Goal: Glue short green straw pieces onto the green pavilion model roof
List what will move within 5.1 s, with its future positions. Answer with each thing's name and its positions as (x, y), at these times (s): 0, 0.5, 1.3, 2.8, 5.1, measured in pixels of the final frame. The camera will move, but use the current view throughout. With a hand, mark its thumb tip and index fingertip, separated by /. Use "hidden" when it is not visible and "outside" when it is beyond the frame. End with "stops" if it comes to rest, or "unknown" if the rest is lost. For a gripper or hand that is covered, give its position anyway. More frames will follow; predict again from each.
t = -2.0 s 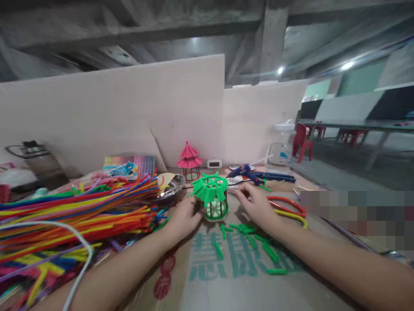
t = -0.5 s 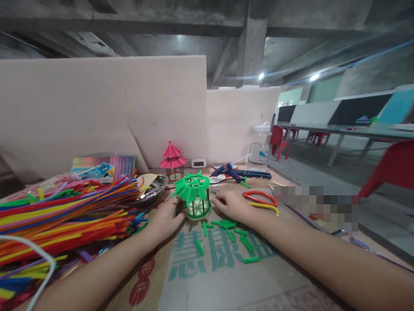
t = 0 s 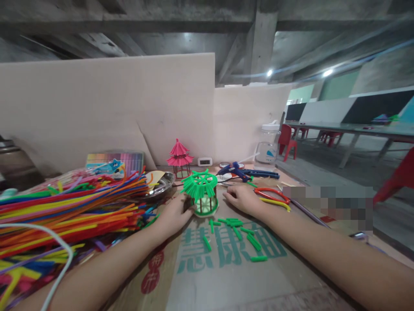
blue hot glue gun: (232, 169) (232, 169) (232, 169) (237, 167) (236, 204)
left hand: (195, 205)/(194, 204) (200, 209)/(194, 204) (201, 206)/(198, 210) (196, 204)/(193, 199) (189, 199)/(191, 188)
right hand: (224, 194)/(231, 201) (245, 174)/(246, 167) (239, 186)/(239, 189) (231, 173)/(233, 173) (229, 210)/(228, 203)

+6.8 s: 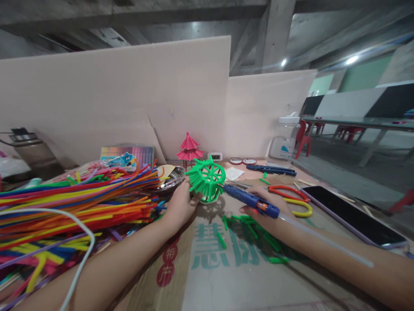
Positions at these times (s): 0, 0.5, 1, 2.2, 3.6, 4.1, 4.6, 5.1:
blue hot glue gun: (251, 200) (251, 201) (248, 201) (262, 184) (245, 163) stops
short green straw piece: (225, 223) (225, 223) (225, 223) (225, 223) hidden (225, 185) stops
left hand: (200, 194)/(202, 180) (199, 194)/(201, 180) (200, 193)/(202, 179) (202, 193)/(201, 187) (205, 195)/(202, 189) (206, 196)/(203, 185) unknown
right hand: (243, 207)/(242, 199) (242, 207)/(241, 199) (241, 208)/(240, 201) (250, 190)/(250, 188) (229, 220)/(220, 226) (230, 191)/(225, 190) (231, 191)/(237, 199) (231, 192)/(239, 201)

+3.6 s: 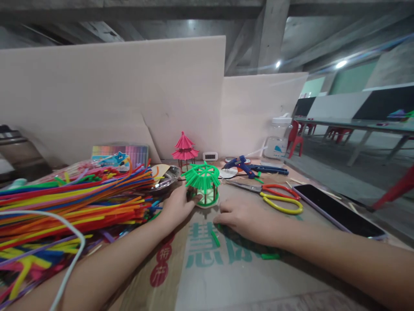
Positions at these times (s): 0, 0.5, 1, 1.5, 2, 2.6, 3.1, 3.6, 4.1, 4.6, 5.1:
right hand: (223, 219)/(215, 226) (225, 191)/(220, 190) (226, 191)/(231, 199) (225, 192)/(233, 200) (225, 190)/(232, 199) (224, 195)/(222, 188) (223, 193)/(218, 184) (224, 193)/(221, 180) (228, 190)/(234, 197) (225, 194)/(230, 197) (222, 195)/(224, 199)

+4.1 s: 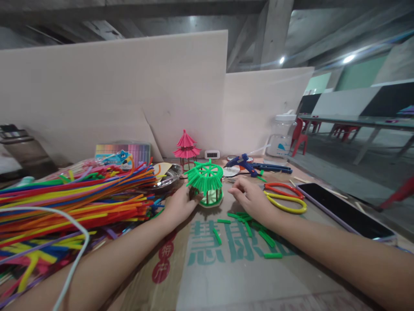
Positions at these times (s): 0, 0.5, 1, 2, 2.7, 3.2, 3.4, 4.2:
left hand: (203, 194)/(204, 183) (205, 195)/(202, 190) (206, 195)/(202, 191) (205, 195)/(203, 187) (204, 194)/(199, 189) (203, 194)/(199, 191) (203, 193)/(201, 190) (200, 192)/(199, 187)
right hand: (229, 188)/(236, 195) (227, 192)/(231, 195) (224, 193)/(225, 198) (216, 206)/(213, 210) (238, 191)/(233, 189) (236, 192)/(231, 190) (232, 189)/(229, 187) (241, 193)/(231, 189)

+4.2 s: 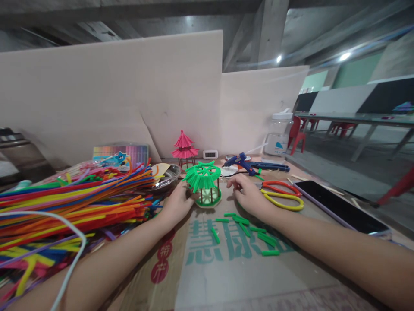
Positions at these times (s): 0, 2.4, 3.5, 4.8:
blue hot glue gun: (238, 161) (238, 161) (251, 177) (248, 197)
right hand: (239, 192)/(229, 188) (257, 153)/(256, 157) (244, 181)/(242, 184) (235, 204)/(243, 197)

